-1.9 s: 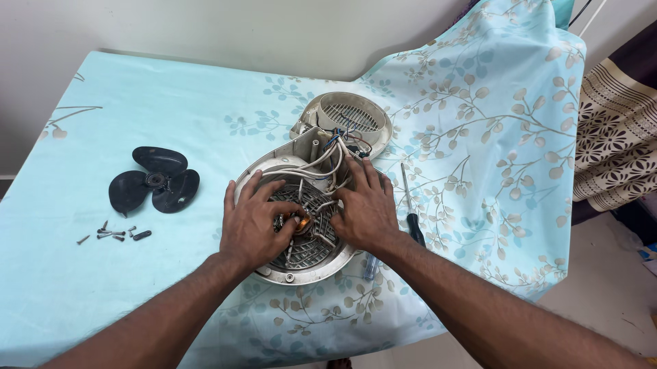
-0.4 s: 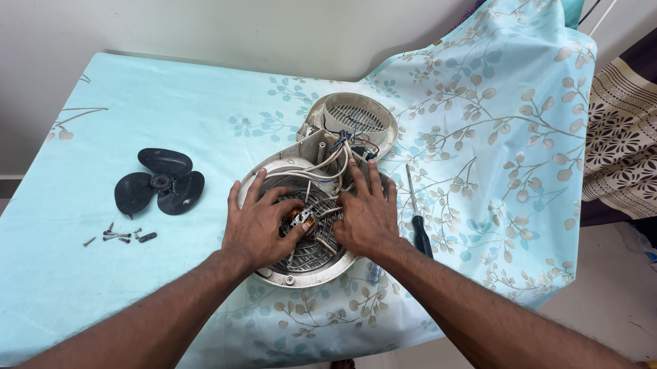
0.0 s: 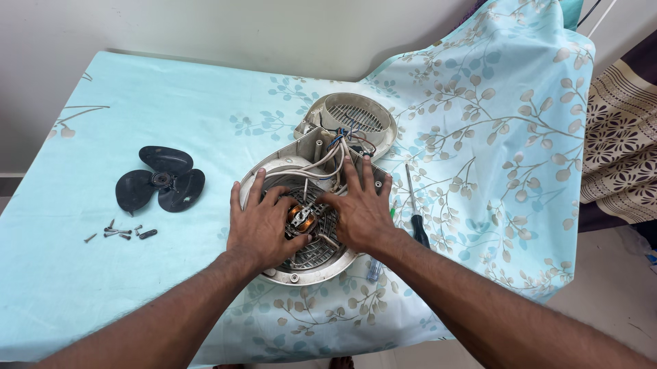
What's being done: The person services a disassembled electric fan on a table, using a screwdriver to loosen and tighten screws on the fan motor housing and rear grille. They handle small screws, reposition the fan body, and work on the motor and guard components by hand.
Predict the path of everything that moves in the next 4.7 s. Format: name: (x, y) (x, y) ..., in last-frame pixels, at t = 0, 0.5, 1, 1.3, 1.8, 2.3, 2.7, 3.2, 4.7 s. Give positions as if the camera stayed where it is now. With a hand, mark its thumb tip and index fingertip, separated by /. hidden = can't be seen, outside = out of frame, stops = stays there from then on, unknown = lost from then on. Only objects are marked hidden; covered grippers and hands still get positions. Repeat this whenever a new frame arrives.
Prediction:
left hand: (306, 240)/(291, 202) (306, 241)/(296, 206) (307, 242)/(296, 207) (306, 242)/(296, 206) (312, 233)/(299, 191) (300, 177)/(291, 159) (248, 179)/(240, 165) (167, 218)/(165, 210) (171, 225)/(173, 217)
right hand: (342, 227)/(319, 201) (337, 233)/(326, 204) (334, 235)/(328, 209) (338, 234)/(327, 205) (343, 221)/(334, 187) (330, 188)/(336, 168) (274, 180)/(278, 165) (199, 201)/(202, 195) (189, 223)/(190, 221)

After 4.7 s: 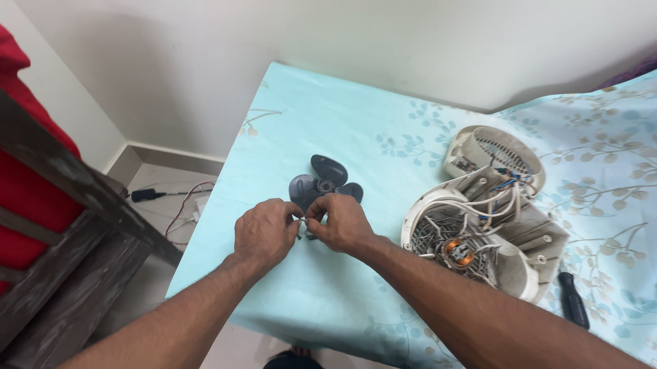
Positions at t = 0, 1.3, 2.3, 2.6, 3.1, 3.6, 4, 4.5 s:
small metal screw: (302, 219) (419, 203) (431, 233) (430, 237) hidden hidden hidden hidden
left hand: (298, 223)/(298, 215) (415, 209)/(413, 201) (424, 231)/(412, 229) (427, 236)/(414, 233) stops
right hand: (311, 223)/(310, 221) (424, 205)/(427, 201) (440, 242)/(438, 234) (442, 248)/(437, 239) (443, 253)/(437, 245) (442, 252)/(437, 245) (440, 250)/(439, 243) (441, 246)/(435, 244)

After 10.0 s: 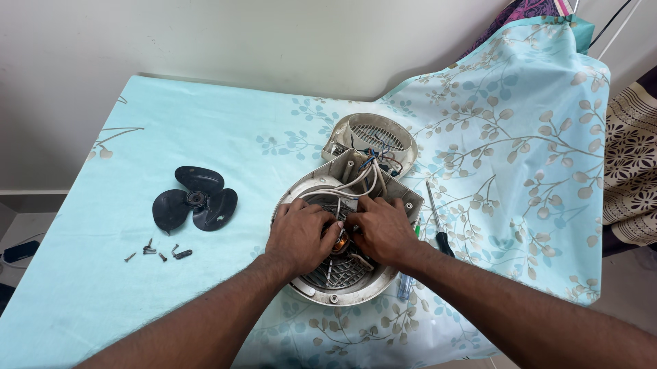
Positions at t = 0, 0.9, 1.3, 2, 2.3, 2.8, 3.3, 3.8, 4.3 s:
black-handled screwdriver: (440, 232) (440, 232) (440, 232) (440, 232) (440, 232) (440, 232) (440, 232) (492, 248) (515, 233)
left hand: (336, 227)/(330, 224) (337, 224)/(328, 225) (335, 195)/(331, 194) (365, 165)/(359, 169) (414, 183)/(407, 186) (432, 200)/(422, 203) (420, 215)/(411, 222) (411, 223)/(406, 236) (423, 220)/(421, 226)
right hand: (354, 238)/(350, 227) (355, 236)/(348, 224) (350, 183)/(355, 175) (387, 160)/(389, 158) (438, 179)/(438, 182) (448, 201)/(448, 203) (429, 221)/(436, 227) (411, 245)/(423, 246) (422, 235)/(429, 238)

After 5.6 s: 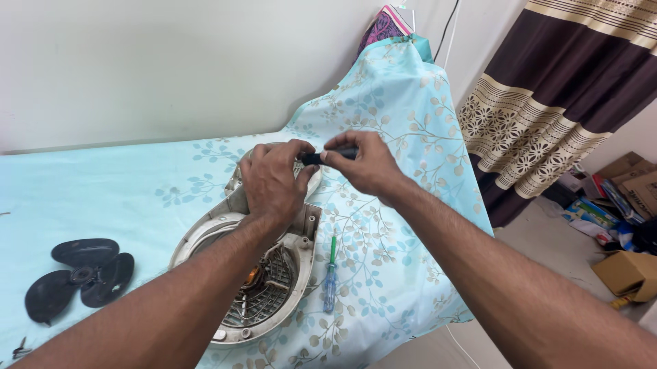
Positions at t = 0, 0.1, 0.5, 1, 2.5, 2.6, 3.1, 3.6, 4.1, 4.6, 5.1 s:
black-handled screwdriver: (320, 157) (316, 150) (289, 151) (258, 189) (234, 210) (239, 210) (245, 211) (242, 212) (245, 213) stops
left hand: (315, 170)/(312, 153) (314, 163)/(303, 150) (305, 170)/(288, 158) (267, 274)/(261, 245) (274, 282)/(265, 258) (278, 273)/(267, 254) (275, 237)/(271, 232) (275, 240)/(272, 234) (276, 238)/(275, 230) (273, 240)/(272, 232) (278, 235)/(277, 230)
right hand: (322, 156)/(326, 150) (319, 145)/(331, 136) (291, 120)/(302, 103) (275, 156)/(281, 136) (249, 191)/(272, 160) (250, 188)/(276, 175) (253, 198)/(280, 167) (257, 185)/(279, 163) (244, 171)/(295, 175) (254, 182)/(257, 161) (234, 160)/(290, 173)

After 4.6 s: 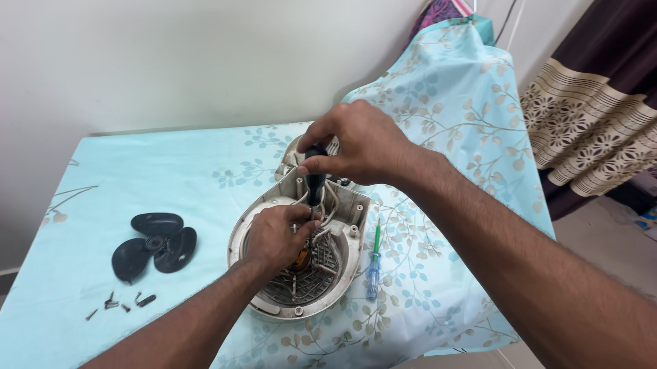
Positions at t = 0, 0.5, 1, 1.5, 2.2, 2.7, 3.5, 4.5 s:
left hand: (317, 226)/(316, 218) (321, 222)/(320, 216) (318, 222)/(317, 218) (319, 212)/(314, 212) (319, 211)/(315, 212) (322, 212)/(320, 209) (316, 216)/(313, 215) (317, 217)/(312, 217)
right hand: (304, 168)/(307, 148) (285, 146)/(338, 161) (307, 164)/(295, 148) (287, 158)/(336, 156) (311, 155)/(301, 140) (303, 151)/(344, 155) (301, 167)/(312, 146) (311, 165)/(292, 141)

